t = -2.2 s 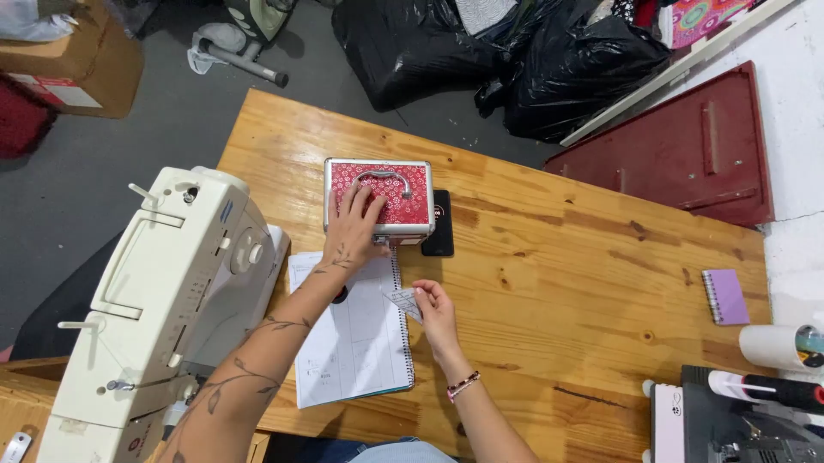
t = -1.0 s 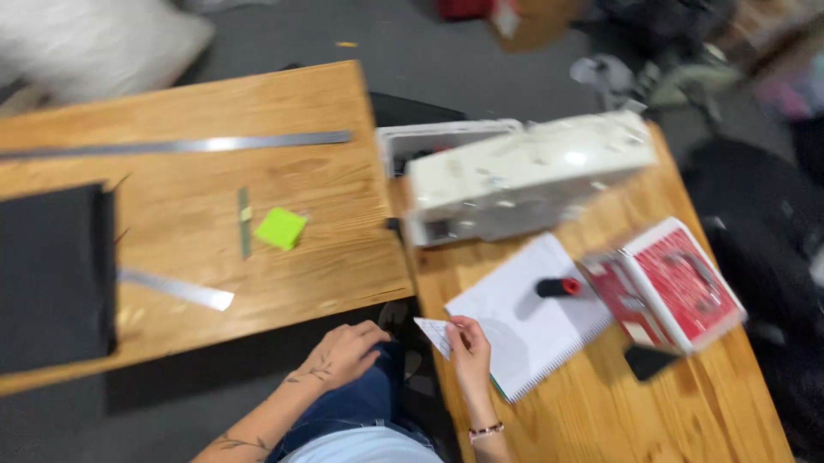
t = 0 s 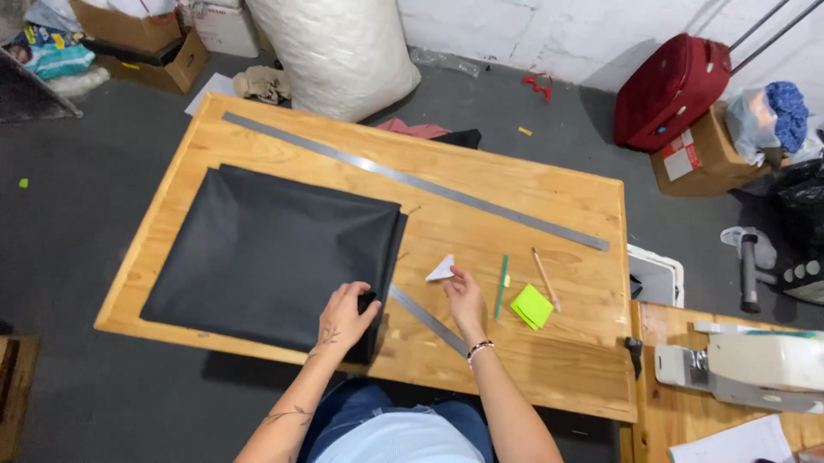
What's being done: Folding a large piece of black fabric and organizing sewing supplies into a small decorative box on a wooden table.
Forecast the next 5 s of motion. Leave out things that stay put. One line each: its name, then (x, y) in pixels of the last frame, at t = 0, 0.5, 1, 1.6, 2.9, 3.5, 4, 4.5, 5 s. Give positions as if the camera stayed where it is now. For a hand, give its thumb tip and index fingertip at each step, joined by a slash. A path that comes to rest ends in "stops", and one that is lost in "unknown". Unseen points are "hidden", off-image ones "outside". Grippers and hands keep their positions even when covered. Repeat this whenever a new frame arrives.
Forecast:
large black fabric: (281, 261) (280, 265) (276, 263) (283, 271) (279, 272) (281, 269) (288, 259) (290, 251) (305, 214)
left hand: (377, 305)/(369, 291) (356, 302)/(354, 297) (324, 271)/(299, 257) (226, 333)/(176, 287) (284, 302)/(282, 284) (298, 285)/(274, 264) (196, 286)/(191, 275) (160, 329)/(150, 353) outside
right hand: (445, 282)/(450, 267) (380, 275)/(392, 263) (327, 308)/(318, 302) (368, 277)/(373, 274) (351, 280)/(360, 274) (366, 269)/(386, 255) (379, 247)/(380, 244) (398, 231)/(405, 229) (499, 180)/(505, 164)

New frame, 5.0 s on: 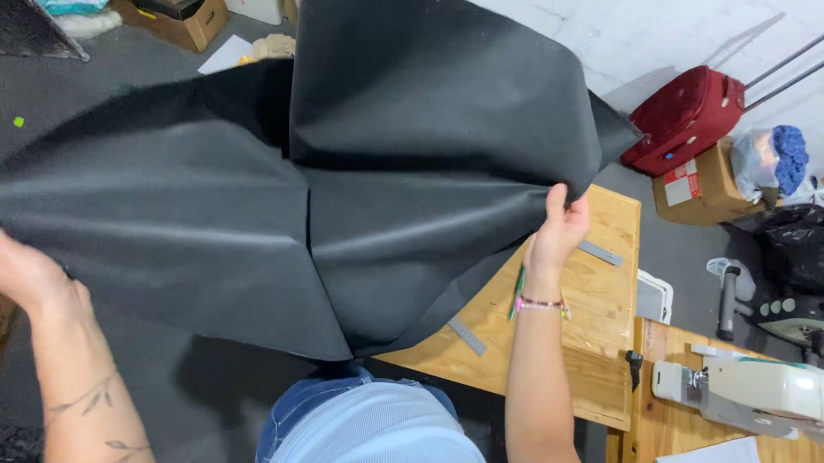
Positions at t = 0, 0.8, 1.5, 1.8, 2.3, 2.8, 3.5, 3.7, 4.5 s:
large black fabric: (335, 193) (324, 202) (317, 210) (315, 204) (318, 208) (308, 198) (325, 199) (324, 196) (317, 193)
left hand: outside (355, 244)/(375, 217) (360, 263)/(359, 270) (309, 242)/(315, 255) (341, 325)/(397, 221) (357, 232)/(367, 222) (302, 259)/(299, 243) (305, 270)/(307, 249) (368, 281)/(384, 279)
right hand: (560, 186)/(565, 171) (377, 266)/(374, 246) (410, 263)/(417, 260) (410, 277)/(415, 269) (430, 238)/(434, 241) (381, 222)/(386, 214) (434, 267)/(448, 250) (422, 272)/(415, 263) (399, 288)/(401, 267)

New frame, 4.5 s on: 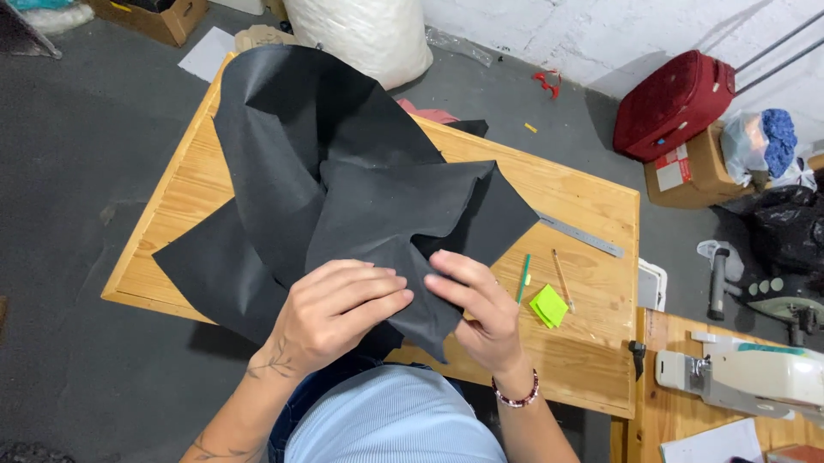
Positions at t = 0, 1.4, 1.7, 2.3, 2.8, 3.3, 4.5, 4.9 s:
left hand: (398, 300)/(414, 297) (435, 302)/(437, 288) (434, 318)/(437, 313) (432, 328)/(435, 322) (417, 320)/(404, 304) (401, 320)/(388, 315) (383, 310)/(378, 295) (376, 311)/(365, 309)
right hand: (425, 303)/(427, 281) (449, 313)/(446, 304) (454, 327)/(462, 316) (455, 330)/(456, 329) (450, 269)/(456, 270) (434, 273)/(426, 241) (423, 282)/(420, 282) (424, 311)/(424, 290)

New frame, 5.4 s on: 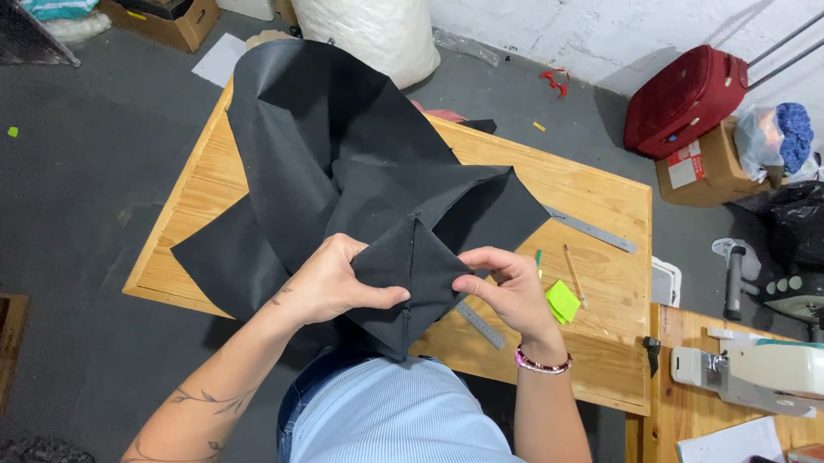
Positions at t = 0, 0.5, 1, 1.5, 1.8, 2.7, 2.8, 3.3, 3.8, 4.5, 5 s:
large black fabric: (352, 195) (354, 197) (349, 199) (349, 197) (347, 197) (347, 197) (347, 196) (348, 193) (370, 193) (366, 188) (374, 192)
left hand: (402, 295)/(393, 292) (395, 292)/(383, 291) (404, 302)/(383, 311) (413, 311)/(398, 319) (423, 313)/(411, 316) (429, 305)/(419, 308) (428, 305)/(417, 306) (423, 306)/(411, 306) (403, 307)/(393, 311) (416, 310)/(413, 294) (389, 285)/(387, 276)
right hand: (443, 284)/(443, 264) (445, 293)/(451, 271) (451, 305)/(452, 256) (439, 267)/(439, 256) (444, 257)/(443, 245) (449, 257)/(451, 241) (450, 256)/(451, 240) (425, 307)/(440, 219) (434, 302)/(431, 277) (417, 289)/(421, 282) (477, 219)/(478, 210)

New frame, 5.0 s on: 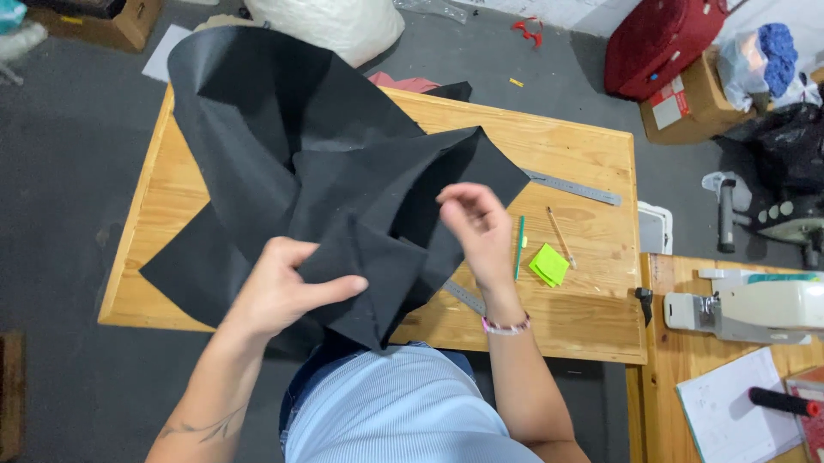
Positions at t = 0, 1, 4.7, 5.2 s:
large black fabric: (324, 186) (308, 196) hidden hidden
left hand: (355, 283)/(351, 274) (358, 276)/(315, 296) unknown
right hand: (440, 200)/(440, 190) (364, 225)/(363, 209) outside outside

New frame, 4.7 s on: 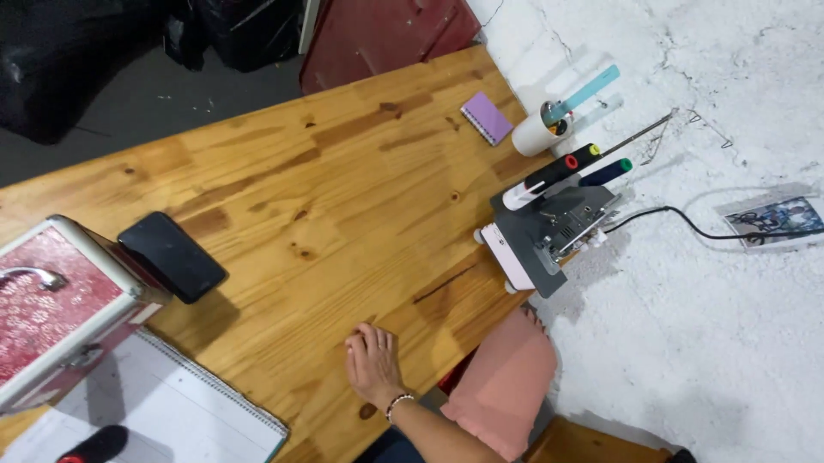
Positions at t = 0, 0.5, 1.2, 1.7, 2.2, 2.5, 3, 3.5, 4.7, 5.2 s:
red patterned box with metal handle: (67, 313) (67, 313) (67, 313) (67, 313) (67, 313) (67, 313) (67, 313) (67, 313) (54, 320) (42, 306)
right hand: (350, 348)/(350, 345) (354, 349)/(353, 347) (352, 360)/(350, 358) (357, 408)/(358, 413) outside outside outside outside (103, 375)/(112, 383) (97, 370)/(109, 345)

